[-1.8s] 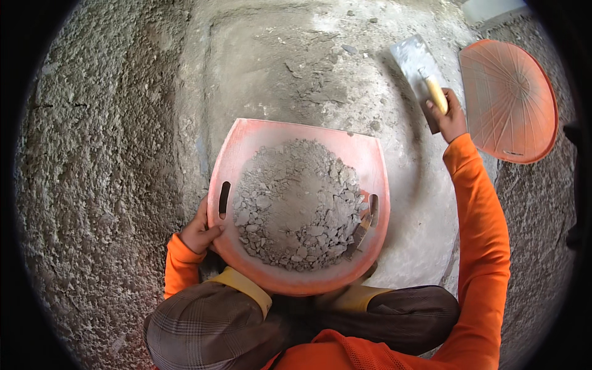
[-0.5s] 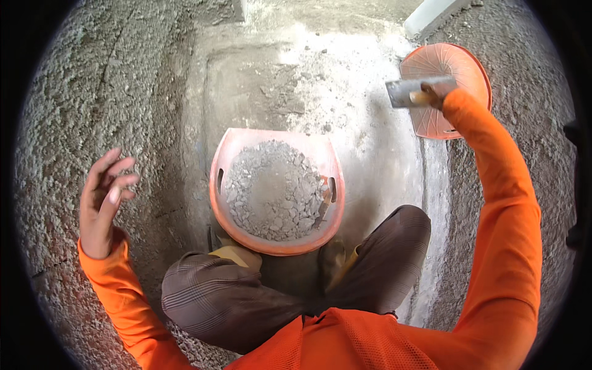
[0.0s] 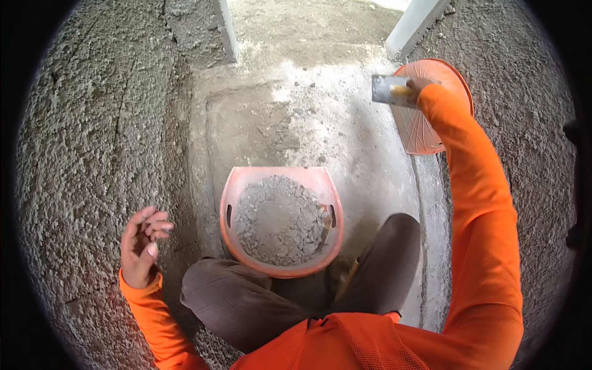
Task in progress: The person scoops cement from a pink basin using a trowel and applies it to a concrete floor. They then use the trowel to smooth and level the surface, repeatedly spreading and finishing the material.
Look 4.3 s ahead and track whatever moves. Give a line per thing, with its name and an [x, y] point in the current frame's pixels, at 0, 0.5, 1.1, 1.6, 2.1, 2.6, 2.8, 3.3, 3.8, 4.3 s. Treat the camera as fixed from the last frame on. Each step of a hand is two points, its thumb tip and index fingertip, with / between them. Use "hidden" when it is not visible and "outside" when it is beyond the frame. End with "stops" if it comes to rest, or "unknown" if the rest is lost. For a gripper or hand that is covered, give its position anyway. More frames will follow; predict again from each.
steel trowel with yellow handle: [398, 91] [394, 159] [396, 201] [404, 156] [374, 151] [332, 129] [340, 154] [303, 146] [308, 152] [281, 137]
small wood-handled tool: [324, 235] [324, 235] [324, 235] [324, 235] [326, 234] [324, 239] [323, 245] stops
right hand: [407, 101]/[410, 95] [400, 167]/[403, 160] [392, 210]/[399, 211] [402, 169]/[410, 169] [365, 158]/[374, 153] [343, 149]/[342, 140] [353, 165]/[349, 157] [323, 153]/[314, 147] [321, 160]/[316, 154] [296, 149]/[291, 141]

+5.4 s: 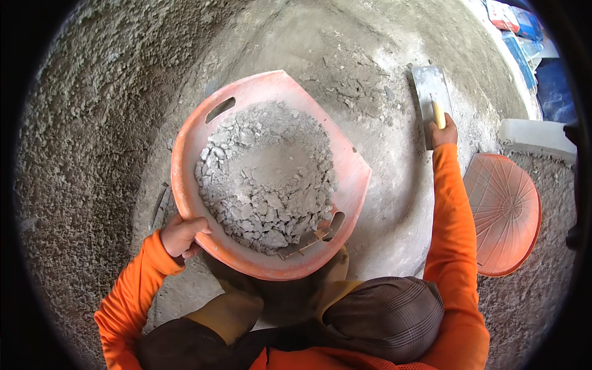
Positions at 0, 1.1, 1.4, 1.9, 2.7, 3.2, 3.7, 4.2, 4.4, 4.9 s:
pink plastic scoop basin with cement rubble: [269, 177] [252, 193] [248, 194] [249, 194] [236, 204] [235, 208] [238, 208] [231, 216] [228, 222] [227, 221]
steel trowel with yellow handle: [434, 105] [393, 55] [380, 38] [336, 70] [392, 115] [331, 68] [314, 70] [377, 121] [336, 126] [362, 116]
small wood-handled tool: [304, 242] [290, 251] [285, 256] [287, 254] [271, 263] [275, 261] [278, 262] [272, 269] [267, 274] [267, 272]
left hand: [206, 223]/[209, 228] [189, 248]/[194, 246] [183, 254]/[191, 247] [186, 250]/[192, 248] [175, 262]/[180, 257] [178, 268]/[184, 263] [189, 276]/[193, 272] [181, 283]/[187, 278] [180, 283]/[185, 280] [159, 264]/[161, 254]
right hand: [432, 121]/[437, 113] [394, 79]/[397, 67] [386, 56]/[387, 46] [348, 104]/[344, 85] [387, 141]/[387, 135] [342, 102]/[343, 87] [316, 103]/[314, 86] [375, 145]/[374, 135] [341, 156]/[340, 142] [372, 151]/[372, 133]

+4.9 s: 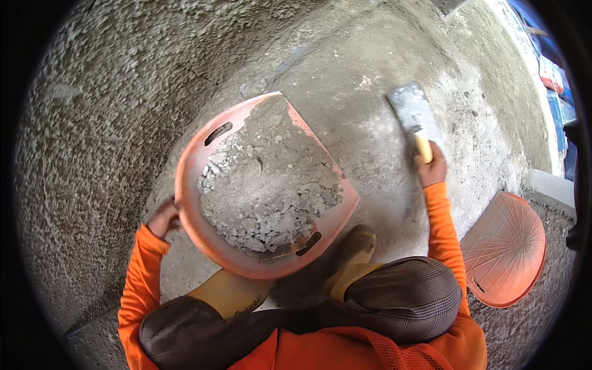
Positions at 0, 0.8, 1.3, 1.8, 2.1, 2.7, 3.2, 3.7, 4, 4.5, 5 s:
pink plastic scoop basin with cement rubble: [265, 186] [275, 182] [382, 132] hidden hidden hidden hidden hidden hidden hidden hidden
small wood-handled tool: [286, 249] [303, 243] [445, 224] hidden hidden hidden hidden hidden hidden hidden hidden
left hand: [180, 207]/[184, 199] [245, 112]/[228, 129] [244, 60]/[256, 106] unknown
right hand: [418, 157]/[421, 141] [331, 234]/[322, 233] [468, 209]/[455, 215] unknown

